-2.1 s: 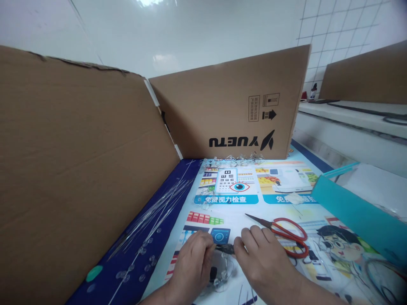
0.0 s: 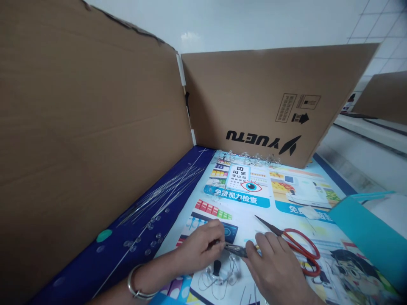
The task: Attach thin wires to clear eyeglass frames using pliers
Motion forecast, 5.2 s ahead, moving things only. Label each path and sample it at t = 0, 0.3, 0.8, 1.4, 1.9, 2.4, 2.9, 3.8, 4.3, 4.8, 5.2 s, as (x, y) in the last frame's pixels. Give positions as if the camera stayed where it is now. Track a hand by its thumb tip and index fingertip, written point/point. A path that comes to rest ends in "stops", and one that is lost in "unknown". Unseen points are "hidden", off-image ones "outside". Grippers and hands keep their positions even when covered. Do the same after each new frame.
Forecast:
wire frame with clear beads: (220, 269) (219, 272) (224, 272) (225, 275) (226, 273) stops
left hand: (221, 243)/(221, 250) (223, 241)/(220, 250) (222, 242)/(222, 250) (221, 248)/(222, 255) stops
right hand: (247, 255)/(249, 245) (248, 258)/(248, 246) (245, 258)/(248, 249) (245, 259)/(249, 252) (245, 257)/(250, 249) (250, 258)/(248, 251) (255, 259)/(251, 257) (252, 257)/(251, 249) (250, 257)/(250, 252) (254, 260)/(251, 256) (253, 261)/(252, 259)

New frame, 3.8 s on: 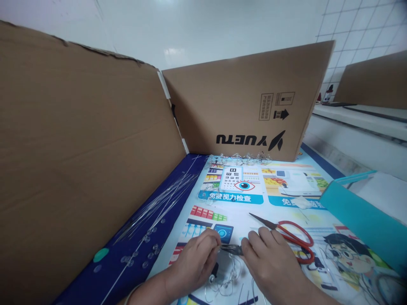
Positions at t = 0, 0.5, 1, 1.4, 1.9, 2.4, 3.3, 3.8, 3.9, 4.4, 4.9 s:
right hand: (247, 252)/(245, 245) (245, 253)/(244, 248) (249, 255)/(245, 251) (249, 256)/(246, 255) (243, 257)/(246, 255) (245, 257)/(247, 257) (245, 251)/(248, 246) (244, 250)/(247, 242) (243, 250)/(246, 241) stops

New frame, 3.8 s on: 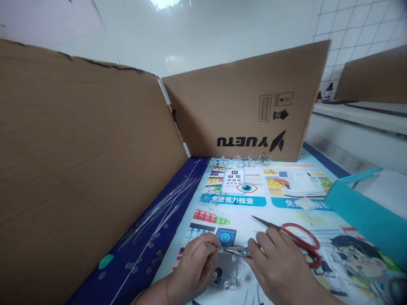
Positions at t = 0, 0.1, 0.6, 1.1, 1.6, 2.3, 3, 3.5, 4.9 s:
yellow-handled needle-nose pliers: (244, 252) (244, 252) (242, 253) (242, 254) (240, 255) (236, 248) (229, 239) (228, 239) (234, 254)
wire frame with clear beads: (225, 269) (225, 269) (227, 269) (227, 269) (227, 271) (221, 264) (217, 253) (217, 251) (221, 268)
left hand: (212, 255)/(217, 258) (212, 255)/(218, 258) (214, 254)/(217, 260) (214, 253)/(218, 257) (214, 254)/(219, 258) (208, 244)/(211, 250) (206, 236)/(208, 242) (206, 234)/(209, 241) (209, 245)/(212, 252)
right hand: (247, 255)/(250, 246) (247, 255)/(249, 245) (250, 258)/(249, 244) (256, 259)/(248, 243) (255, 260)/(247, 247) (239, 252)/(239, 241) (234, 243)/(235, 234) (233, 242)/(232, 231) (240, 259)/(240, 248)

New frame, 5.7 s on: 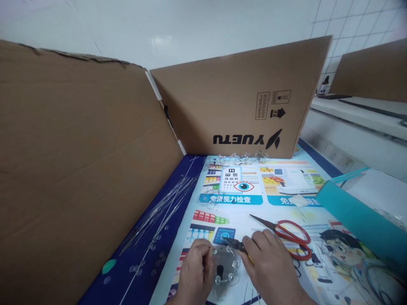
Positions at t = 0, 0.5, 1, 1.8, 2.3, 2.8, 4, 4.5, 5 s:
yellow-handled needle-nose pliers: (240, 246) (235, 254) (234, 256) (233, 258) (233, 258) (240, 250) (239, 252) (237, 255) (237, 256)
right hand: (244, 248)/(244, 244) (238, 259)/(239, 248) (240, 261)/(238, 248) (243, 264)/(238, 249) (244, 264)/(238, 250) (242, 252)/(241, 245) (243, 256)/(243, 246) (241, 259)/(241, 247) (241, 259)/(241, 249)

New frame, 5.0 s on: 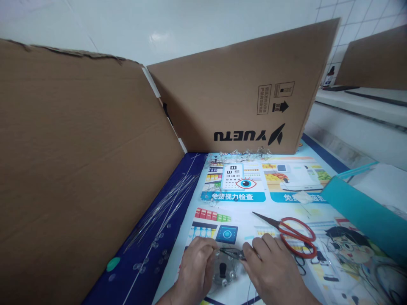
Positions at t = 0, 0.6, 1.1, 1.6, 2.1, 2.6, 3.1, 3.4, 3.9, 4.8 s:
wire frame with clear beads: (223, 268) (222, 269) (223, 269) (217, 259) (221, 259) (221, 260) (220, 266) stops
left hand: (211, 253)/(217, 253) (212, 256)/(217, 258) (212, 259)/(218, 260) (205, 245)/(211, 248) (209, 257)/(214, 257) (212, 256)/(217, 259) stops
right hand: (244, 257)/(244, 247) (246, 259)/(245, 249) (247, 261)/(248, 259) (248, 255)/(245, 247) (248, 257)/(246, 245) (248, 256)/(246, 245) (245, 259)/(245, 250) (245, 261)/(244, 251) (245, 262)/(246, 255) (246, 264)/(248, 261)

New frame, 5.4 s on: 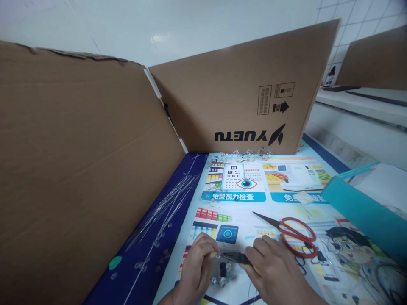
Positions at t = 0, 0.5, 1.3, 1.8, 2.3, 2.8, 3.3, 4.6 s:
left hand: (214, 256)/(217, 258) (213, 255)/(217, 259) (213, 254)/(216, 257) (208, 239)/(212, 249) (208, 238)/(211, 246) (214, 248)/(216, 255) (215, 252)/(219, 256) (215, 251)/(219, 256)
right hand: (247, 262)/(250, 263) (248, 263)/(250, 264) (247, 259)/(250, 261) (252, 256)/(248, 250) (251, 254)/(248, 248) (247, 254)/(247, 252) (248, 255)/(247, 252) (247, 258)/(250, 261)

